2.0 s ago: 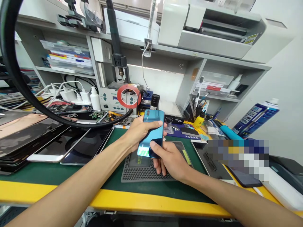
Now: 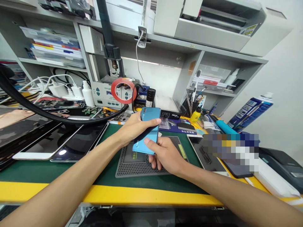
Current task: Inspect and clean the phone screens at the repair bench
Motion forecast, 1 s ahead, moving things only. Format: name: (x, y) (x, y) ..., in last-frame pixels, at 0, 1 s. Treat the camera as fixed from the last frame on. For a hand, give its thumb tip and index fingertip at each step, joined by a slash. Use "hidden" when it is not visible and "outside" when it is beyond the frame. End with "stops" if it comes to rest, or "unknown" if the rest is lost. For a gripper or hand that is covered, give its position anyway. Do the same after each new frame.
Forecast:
left hand: (163, 119)/(154, 120) (152, 110)/(153, 115)

